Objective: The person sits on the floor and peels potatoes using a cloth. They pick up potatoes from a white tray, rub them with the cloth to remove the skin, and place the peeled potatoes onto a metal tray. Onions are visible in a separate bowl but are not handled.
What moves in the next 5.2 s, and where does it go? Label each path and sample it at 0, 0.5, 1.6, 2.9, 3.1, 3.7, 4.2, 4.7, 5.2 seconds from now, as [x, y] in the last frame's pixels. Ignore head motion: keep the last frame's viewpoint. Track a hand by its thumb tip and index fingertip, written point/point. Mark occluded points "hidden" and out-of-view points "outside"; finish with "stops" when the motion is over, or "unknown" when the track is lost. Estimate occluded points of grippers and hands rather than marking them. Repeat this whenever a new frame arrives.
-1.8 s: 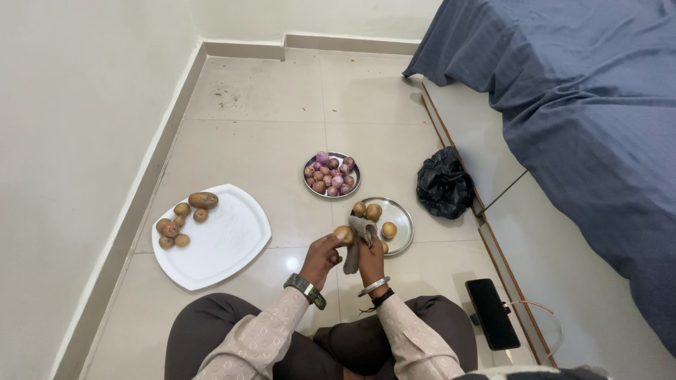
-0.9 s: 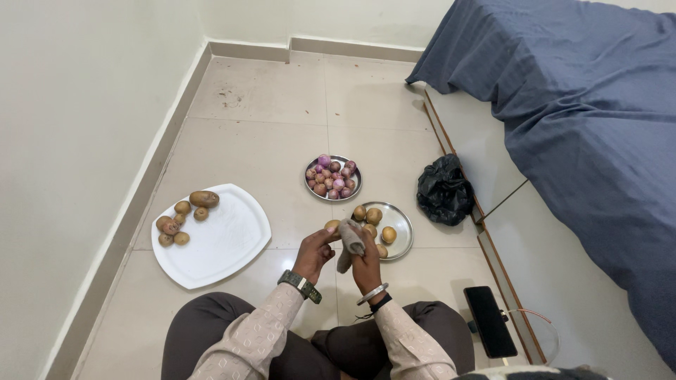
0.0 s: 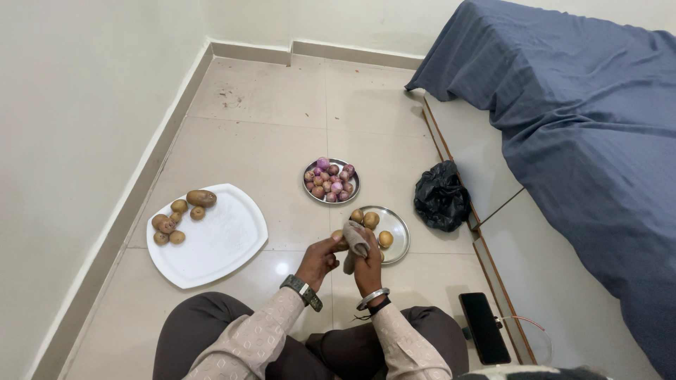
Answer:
yellow-brown potato: [339, 236] [345, 244] [353, 251] [342, 234] [336, 233] [335, 234] [334, 232] [340, 237] [343, 241]
left hand: [335, 236]/[342, 241] [340, 238]/[346, 247] [350, 250]/[351, 255] [342, 239]/[342, 232] [340, 239]/[340, 234] [339, 240]/[339, 234] [343, 242]/[336, 227] [347, 249]/[338, 230] [349, 254]/[340, 231]

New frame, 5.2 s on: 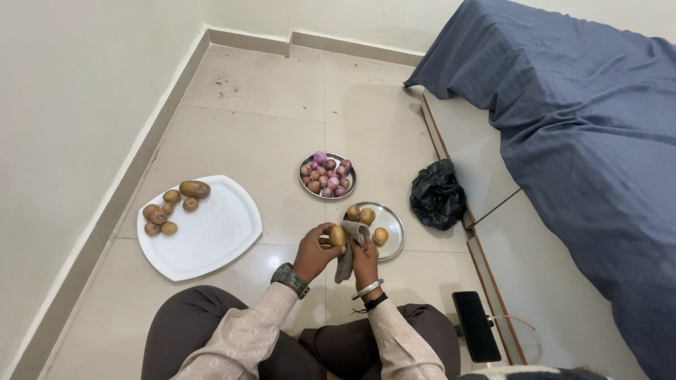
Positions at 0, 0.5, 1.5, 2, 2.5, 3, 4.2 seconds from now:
left hand: [344, 249]/[336, 226] [346, 242]/[341, 228] [324, 235]/[333, 240] [331, 233]/[336, 241] [330, 234]/[332, 226] [333, 234]/[334, 228] [334, 237]/[331, 234]

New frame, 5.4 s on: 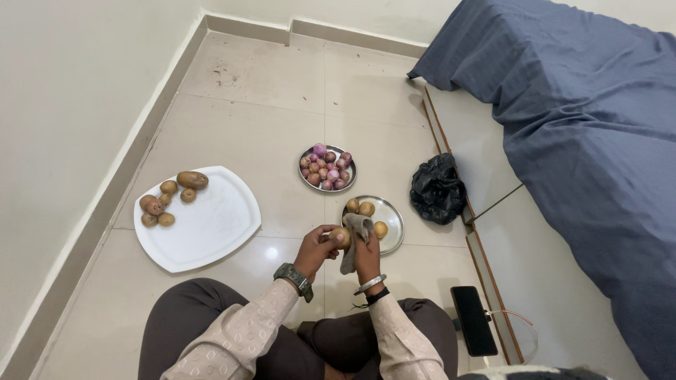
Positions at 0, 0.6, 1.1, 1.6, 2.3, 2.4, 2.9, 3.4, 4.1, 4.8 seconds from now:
yellow-brown potato: [341, 237] [338, 235] [337, 237] [334, 233] [332, 232] [335, 235] [332, 233] [333, 235] [336, 237] [330, 229]
left hand: [340, 235]/[340, 230] [337, 231]/[336, 228] [339, 235]/[337, 231] [331, 228]/[332, 230] [330, 228]/[334, 233] [335, 231]/[337, 235] [329, 229]/[332, 232] [334, 233]/[332, 229] [336, 234]/[338, 228] [327, 226]/[329, 223]

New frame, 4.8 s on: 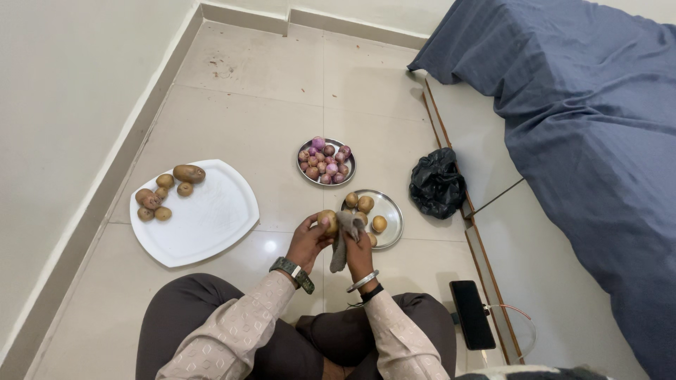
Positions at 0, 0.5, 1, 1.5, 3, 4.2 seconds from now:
grey cloth: [345, 231] [347, 231] [350, 230] [349, 230] [331, 237] [330, 236]
left hand: [326, 220]/[328, 216] [328, 222]/[329, 217] [334, 227]/[333, 219] [335, 231]/[335, 220] [310, 212]/[324, 227] [313, 215]/[329, 223]
right hand: [347, 232]/[345, 220] [348, 232]/[345, 221] [349, 231]/[347, 221] [350, 230]/[348, 217] [333, 241]/[330, 219] [336, 242]/[331, 220]

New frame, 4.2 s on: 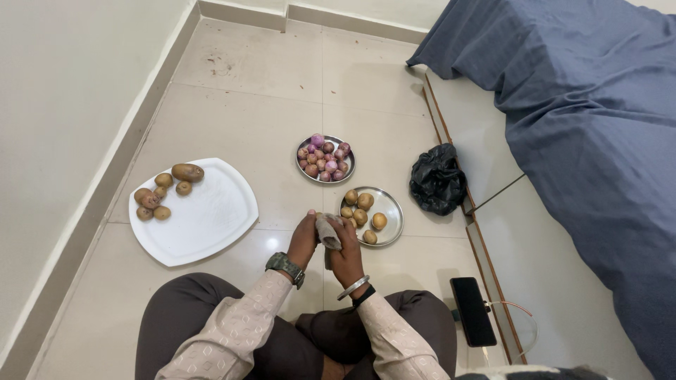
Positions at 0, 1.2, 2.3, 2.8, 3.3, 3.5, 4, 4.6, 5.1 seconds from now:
yellow-brown potato: [319, 225] [321, 228] [324, 234] [322, 232] [329, 239] [322, 231] stops
left hand: [311, 213]/[327, 222] [315, 213]/[327, 230] [316, 217]/[327, 234] [316, 215]/[329, 229] [321, 221]/[333, 237] [313, 212]/[324, 232] [318, 219]/[328, 240] stops

